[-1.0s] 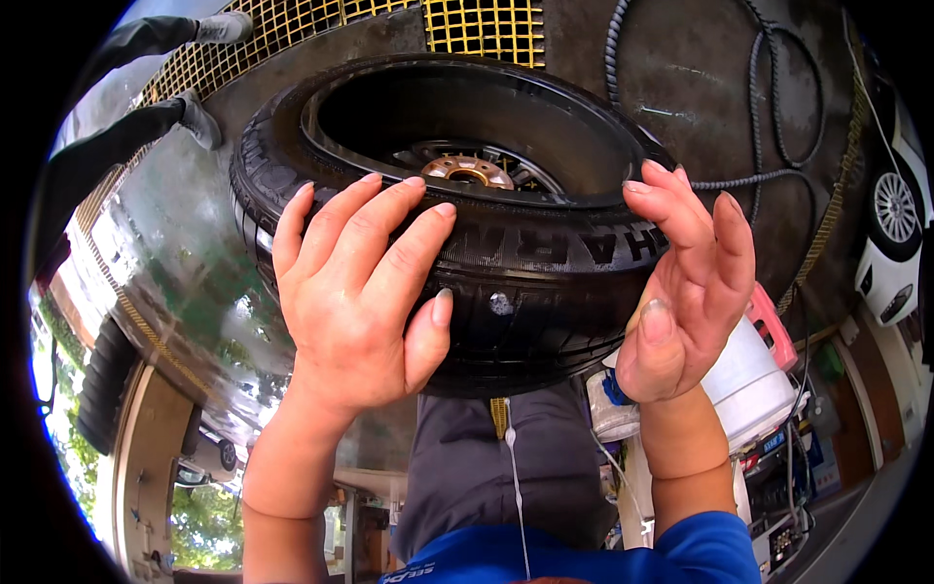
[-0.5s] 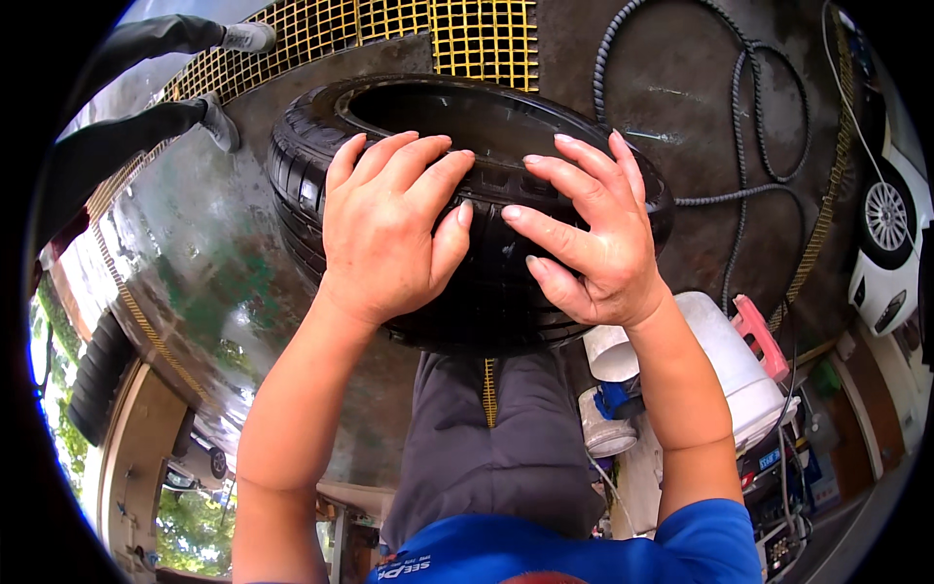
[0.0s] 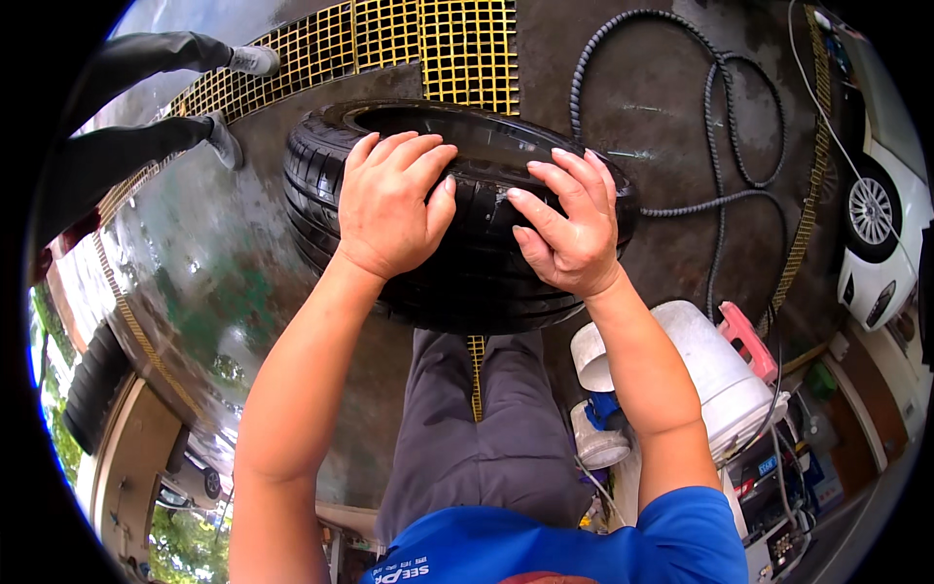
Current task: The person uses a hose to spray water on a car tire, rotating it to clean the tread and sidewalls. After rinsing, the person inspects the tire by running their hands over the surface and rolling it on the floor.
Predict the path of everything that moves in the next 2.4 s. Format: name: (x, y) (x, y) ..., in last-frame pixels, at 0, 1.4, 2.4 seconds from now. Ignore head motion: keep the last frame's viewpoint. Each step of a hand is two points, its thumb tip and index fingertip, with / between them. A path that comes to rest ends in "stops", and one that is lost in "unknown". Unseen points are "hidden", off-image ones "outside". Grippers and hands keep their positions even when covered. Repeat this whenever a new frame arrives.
left hand: (443, 179)/(450, 148) (451, 149)/(456, 129) (452, 123)/(448, 106)
right hand: (520, 229)/(520, 196) (561, 176)/(587, 147) (573, 226)/(618, 218)

